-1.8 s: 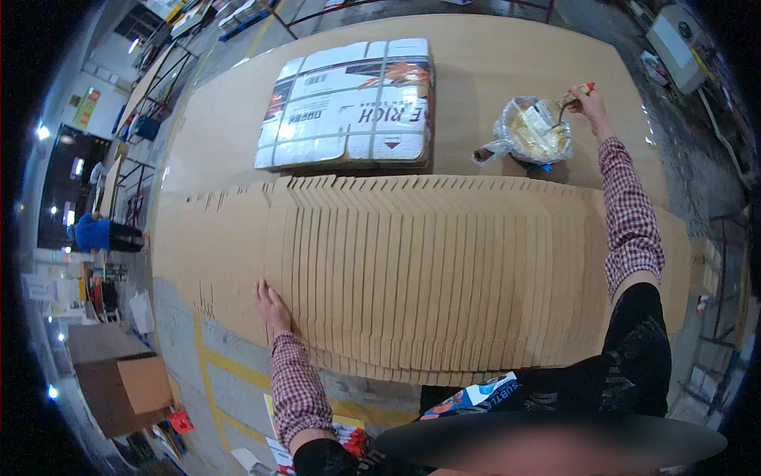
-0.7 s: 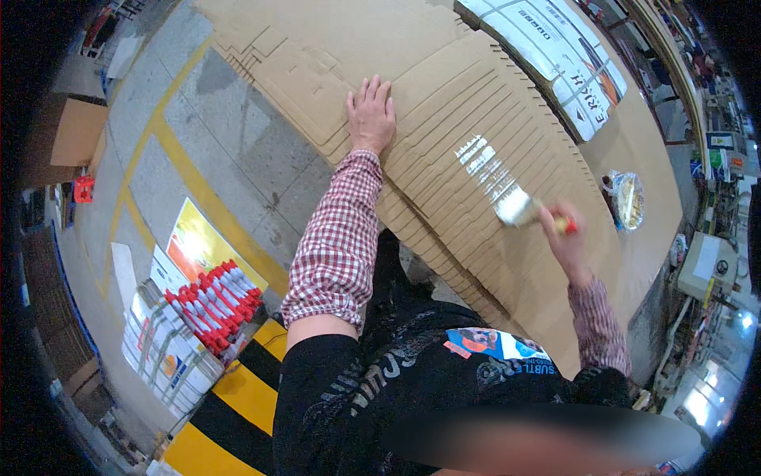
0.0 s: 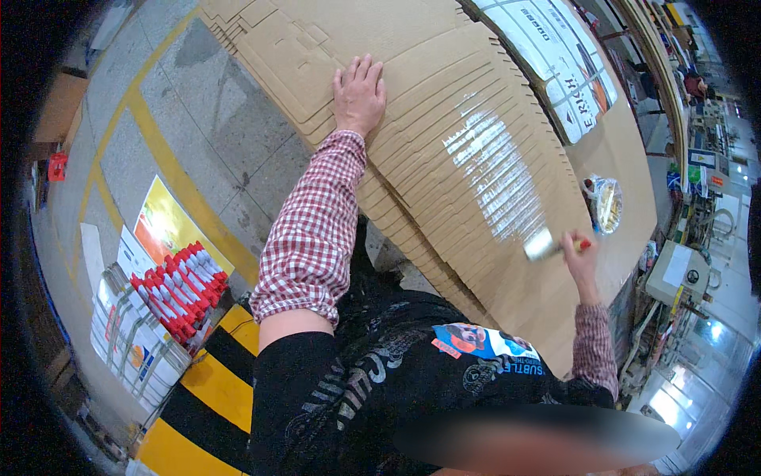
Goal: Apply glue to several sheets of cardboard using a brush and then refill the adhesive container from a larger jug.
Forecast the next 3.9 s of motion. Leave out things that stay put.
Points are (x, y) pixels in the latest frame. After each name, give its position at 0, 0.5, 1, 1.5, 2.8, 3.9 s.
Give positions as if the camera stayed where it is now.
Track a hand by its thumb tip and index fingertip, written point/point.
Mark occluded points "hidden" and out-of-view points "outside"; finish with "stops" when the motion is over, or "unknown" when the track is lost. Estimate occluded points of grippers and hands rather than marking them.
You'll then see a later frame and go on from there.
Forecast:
wide glue brush with red-tipped wooden handle: (556, 245) (500, 145) (485, 158) (509, 208) (470, 128) (506, 90)
left hand: (380, 82)/(379, 63) (391, 86)/(390, 69) (397, 89)/(396, 69) unknown
right hand: (563, 236)/(565, 241) (505, 136)/(511, 147) (495, 152)/(502, 162) (518, 208)/(523, 215) (475, 120)/(484, 128) (522, 80)/(518, 90)

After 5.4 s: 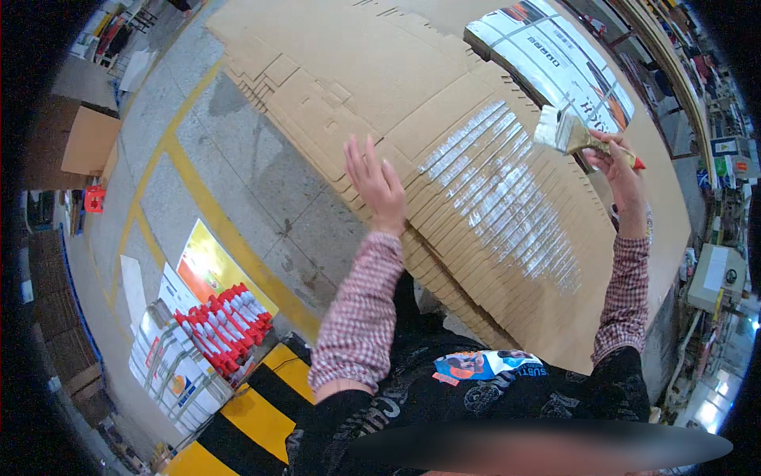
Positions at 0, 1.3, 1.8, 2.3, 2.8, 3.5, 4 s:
wide glue brush with red-tipped wooden handle: (586, 140) (548, 142) (568, 174) (589, 212) (515, 192) (486, 191) (517, 251)
left hand: (392, 162)/(374, 137) (408, 197)/(378, 181) unknown
right hand: (610, 140)/(599, 140) (556, 125)/(553, 137) (577, 158)/(575, 169) (597, 190)/(595, 203) (501, 161)/(516, 176) (488, 186)/(498, 190) (523, 247)/(527, 252)

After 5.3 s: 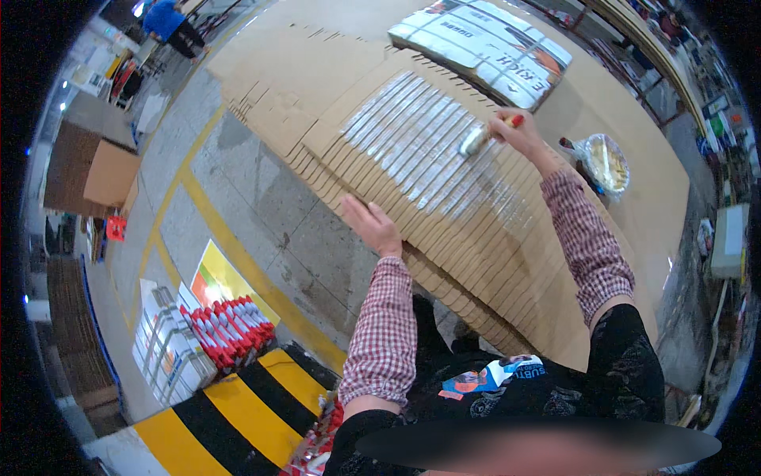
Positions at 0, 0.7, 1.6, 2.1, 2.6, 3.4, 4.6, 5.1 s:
wide glue brush with red-tipped wooden handle: (489, 133) (610, 161) (632, 157) (491, 198) (502, 184) (508, 242) (547, 254) (490, 161)
left hand: (371, 203)/(348, 195) (382, 231)/(356, 223) (397, 221)/(369, 213) (411, 220)/(382, 209) (408, 217)/(381, 207) (404, 223)/(376, 214) (403, 218)/(375, 209) (407, 217)/(380, 207)
right hand: (492, 117)/(496, 129) (613, 157)/(616, 157) (648, 148)/(644, 150) (491, 199)/(497, 198) (511, 178)/(515, 186) (499, 227)/(513, 229) (552, 251)/(558, 257) (497, 152)/(503, 162)

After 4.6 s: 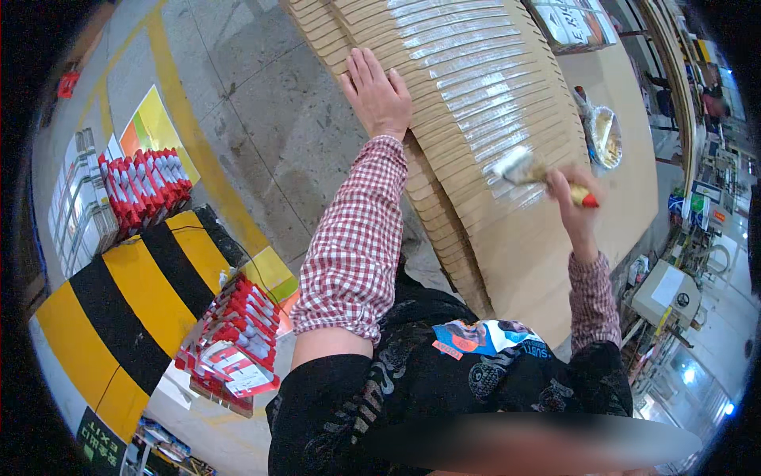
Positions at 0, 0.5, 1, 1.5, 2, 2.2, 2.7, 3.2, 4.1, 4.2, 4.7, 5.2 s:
wide glue brush with red-tipped wooden handle: (545, 177) (528, 55) (485, 71) (537, 123) (571, 160) (570, 104) (605, 176) (540, 19) (565, 100) (564, 81) (571, 106) (583, 129)
right hand: (552, 178)/(555, 187) (541, 51)/(540, 65) (490, 53)/(497, 69) (531, 91)/(539, 108) (584, 138)/(579, 149) (584, 94)/(577, 103) (625, 181)/(616, 173) (545, 14)/(541, 17) (569, 87)/(569, 94) (570, 73)/(569, 80) (582, 101)/(580, 107) (588, 127)/(585, 131)

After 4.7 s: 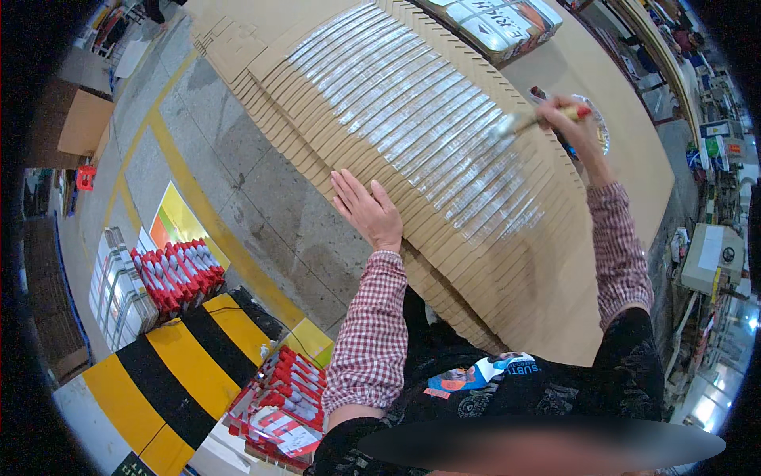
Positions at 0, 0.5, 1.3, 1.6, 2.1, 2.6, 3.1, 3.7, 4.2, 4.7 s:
wide glue brush with red-tipped wooden handle: (536, 120) (556, 141) (534, 142) (525, 189) (572, 196) (568, 190) (504, 165) (523, 245) (594, 206) (596, 131)
right hand: (546, 110)/(546, 118) (561, 137)/(560, 142) (533, 131)/(535, 138) (529, 183)/(537, 189) (579, 182)/(580, 188) (568, 173)/(572, 180) (504, 144)/(511, 149) (523, 251)/(531, 253) (607, 207)/(607, 202) (599, 117)/(601, 118)

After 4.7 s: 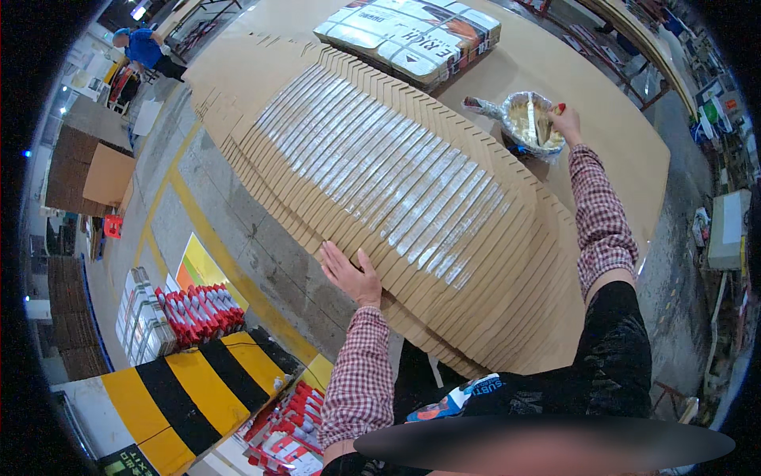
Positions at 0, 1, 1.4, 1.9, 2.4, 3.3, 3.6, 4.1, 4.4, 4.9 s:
wide glue brush with red-tipped wooden handle: (549, 125) (551, 187) (483, 267) (488, 228) (452, 231) (485, 288) (523, 332) (502, 270) (455, 242) (478, 246)
left hand: (360, 250)/(328, 242) (357, 244)/(325, 238) (405, 271)/(375, 261) stops
right hand: (548, 110)/(551, 111) (578, 173)/(569, 172) (488, 270)/(496, 270) (502, 224)/(506, 232) (461, 226)/(467, 231) (493, 293)/(499, 295) (529, 328)/(533, 329) (503, 255)/(507, 262) (456, 234)/(467, 239) (466, 216)/(481, 228)

